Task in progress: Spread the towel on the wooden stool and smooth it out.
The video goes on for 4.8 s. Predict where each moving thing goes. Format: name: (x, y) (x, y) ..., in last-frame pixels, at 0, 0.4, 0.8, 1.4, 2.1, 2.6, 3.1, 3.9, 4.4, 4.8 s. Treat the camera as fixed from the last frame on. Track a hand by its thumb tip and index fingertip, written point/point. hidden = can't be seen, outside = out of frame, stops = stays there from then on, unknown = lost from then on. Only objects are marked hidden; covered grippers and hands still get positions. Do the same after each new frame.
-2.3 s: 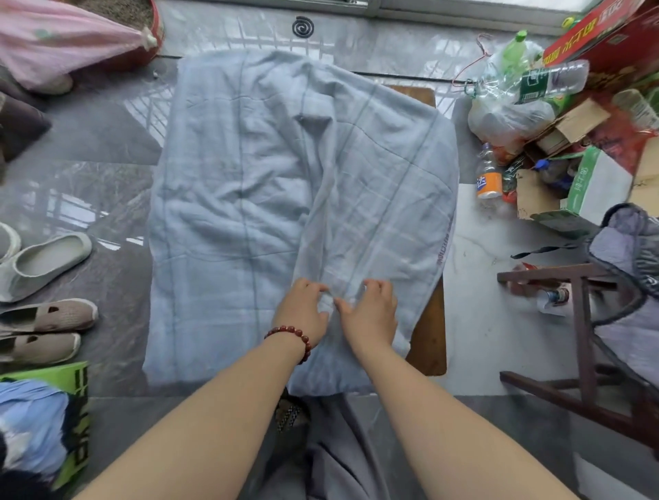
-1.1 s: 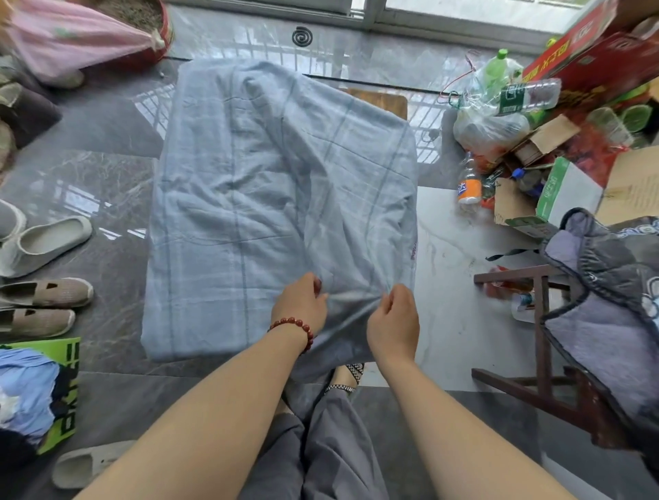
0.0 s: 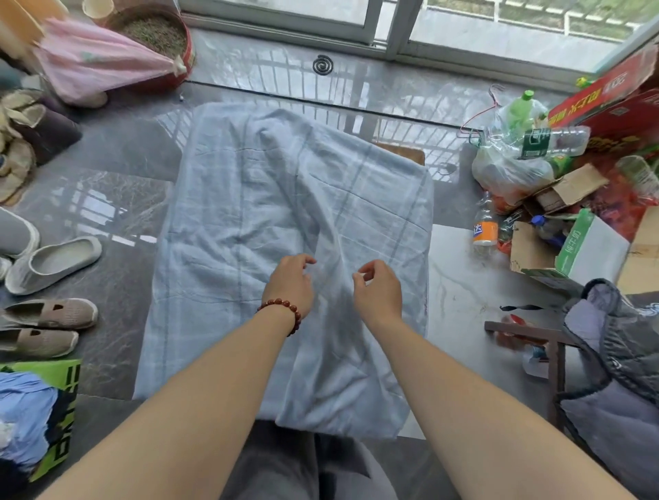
light blue plaid towel: (293, 258) (294, 244) (295, 236) (296, 233) (292, 252) (289, 252) (287, 262) (288, 260) (290, 257) (298, 256)
left hand: (299, 271)/(311, 258) (280, 223)/(266, 210) (278, 212)/(274, 214) (294, 203)/(291, 178) (299, 293)/(301, 260) (263, 365)/(283, 330) (259, 387)/(257, 374) (226, 391)/(226, 374) (234, 384)/(248, 379) (251, 374)/(261, 351)
right hand: (359, 271)/(361, 272) (341, 222)/(363, 213) (371, 203)/(373, 206) (351, 197)/(361, 185) (338, 271)/(343, 252) (317, 350)/(334, 325) (327, 389)/(336, 391) (375, 400)/(376, 405) (362, 402)/(360, 403) (320, 369)/(328, 365)

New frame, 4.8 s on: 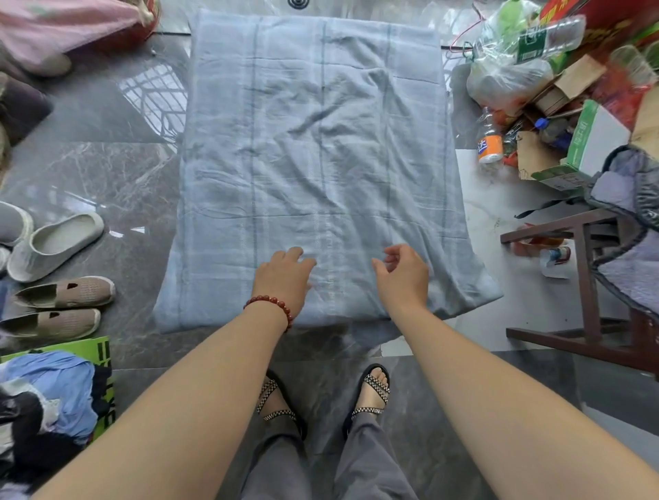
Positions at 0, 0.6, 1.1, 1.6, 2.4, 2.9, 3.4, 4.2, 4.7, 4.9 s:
light blue plaid towel: (321, 175) (321, 175) (324, 173) (320, 162) (327, 182) (323, 171) (326, 174) stops
left hand: (309, 275)/(313, 254) (304, 184)/(298, 166) (289, 126)/(267, 120) (252, 80)/(256, 79) (280, 165)/(265, 161) (267, 135)/(278, 128) (307, 177)/(290, 138) (319, 276)/(309, 237) (312, 327)/(317, 312) (318, 312)/(319, 309)
right hand: (378, 257)/(385, 253) (359, 174)/(363, 170) (368, 124)/(386, 123) (361, 53)/(362, 62) (362, 152)/(375, 145) (392, 116)/(392, 121) (349, 152)/(373, 127) (382, 267)/(377, 244) (405, 319)/(409, 287) (429, 315)/(419, 304)

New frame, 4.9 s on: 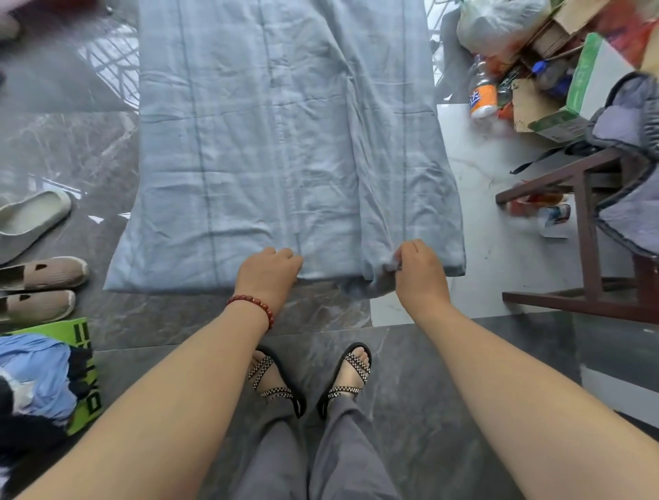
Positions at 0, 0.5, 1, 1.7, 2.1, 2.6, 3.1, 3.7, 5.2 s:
light blue plaid towel: (290, 124) (304, 117) (301, 117) (295, 114) (293, 103) (286, 89) (288, 89) (292, 83) (279, 50)
left hand: (286, 272)/(288, 269) (266, 271)/(281, 249) (319, 266)/(307, 232) (333, 188)/(313, 126) (327, 193)/(313, 106) (313, 187)/(311, 101) (285, 86)/(293, 78) (237, 4)/outside outside
right hand: (410, 270)/(399, 259) (466, 258)/(450, 248) (390, 249)/(386, 232) (321, 164)/(318, 127) (313, 141)/(318, 102) (311, 135)/(317, 95) (316, 65)/(319, 76) outside outside

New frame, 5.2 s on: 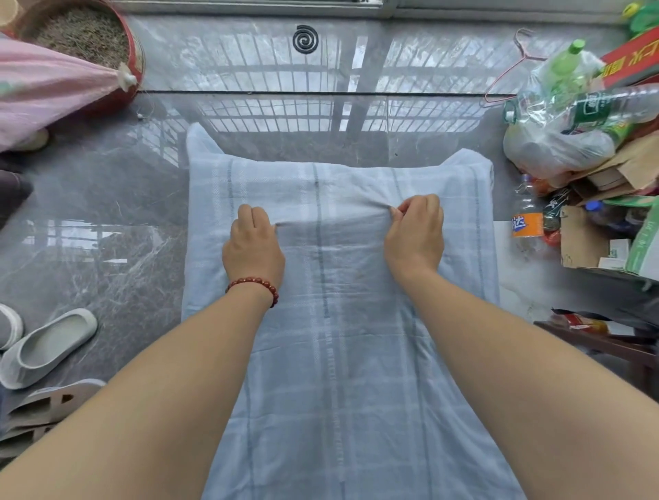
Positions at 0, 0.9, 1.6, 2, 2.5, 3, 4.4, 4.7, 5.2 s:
light blue plaid towel: (340, 320) (370, 364) (427, 376) (441, 378) (432, 392) (383, 413) outside outside outside
left hand: (266, 224)/(256, 220) (357, 298)/(354, 247) (446, 328)/(439, 301) (454, 317)/(442, 312) (455, 340)/(462, 317) (369, 349)/(392, 320) outside/(187, 490) outside outside
right hand: (398, 203)/(402, 209) (400, 260)/(409, 227) (483, 317)/(498, 304) (504, 316)/(502, 317) (500, 321)/(504, 318) (401, 321)/(399, 313) outside/(270, 491) outside outside

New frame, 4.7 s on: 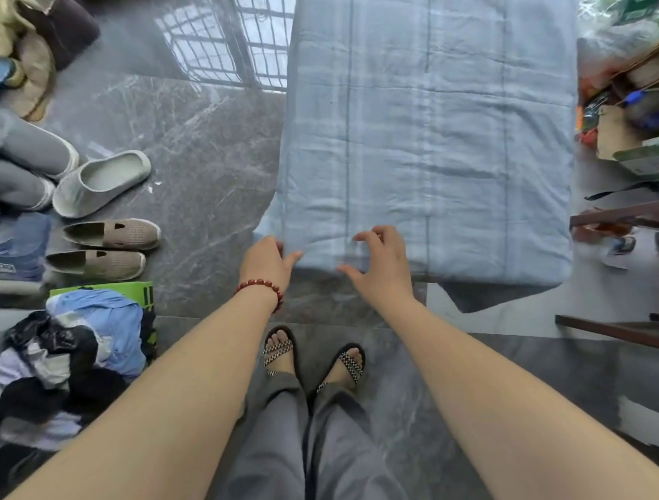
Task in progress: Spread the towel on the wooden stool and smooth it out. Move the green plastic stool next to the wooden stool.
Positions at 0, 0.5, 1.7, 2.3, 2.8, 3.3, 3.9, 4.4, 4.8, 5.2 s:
light blue plaid towel: (424, 119) (406, 142) hidden hidden hidden hidden hidden hidden hidden hidden
left hand: (299, 248)/(281, 250) (280, 234)/(276, 241) (404, 96)/outside unknown
right hand: (340, 261)/(355, 241) (345, 254)/(348, 256) (404, 142)/(456, 69) unknown

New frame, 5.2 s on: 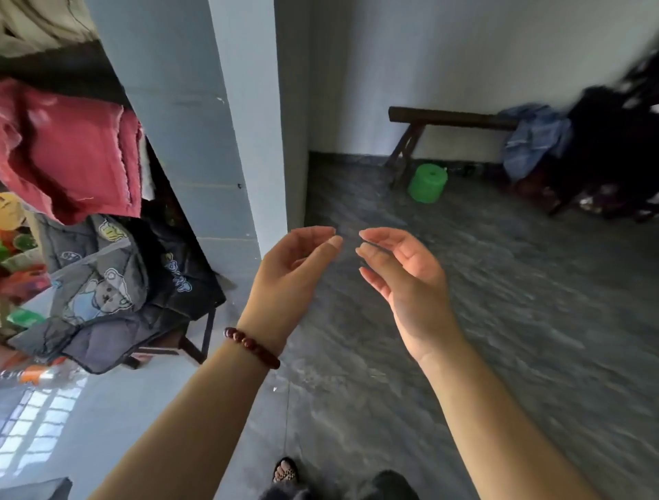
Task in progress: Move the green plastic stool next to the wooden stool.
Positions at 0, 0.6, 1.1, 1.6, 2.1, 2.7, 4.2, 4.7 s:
left hand: (336, 238)/(339, 230) (500, 145)/(499, 144) (557, 109)/(555, 110) (538, 51)/(539, 50) (539, 41)/(540, 42) (531, 26)/(528, 29) (473, 89)/(471, 89) (446, 146)/(445, 144)
right hand: (361, 248)/(361, 234) (510, 155)/(514, 150) (567, 119)/(572, 112) (544, 61)/(545, 57) (541, 50)/(543, 46) (536, 33)/(540, 26) (472, 93)/(471, 90) (446, 149)/(447, 146)

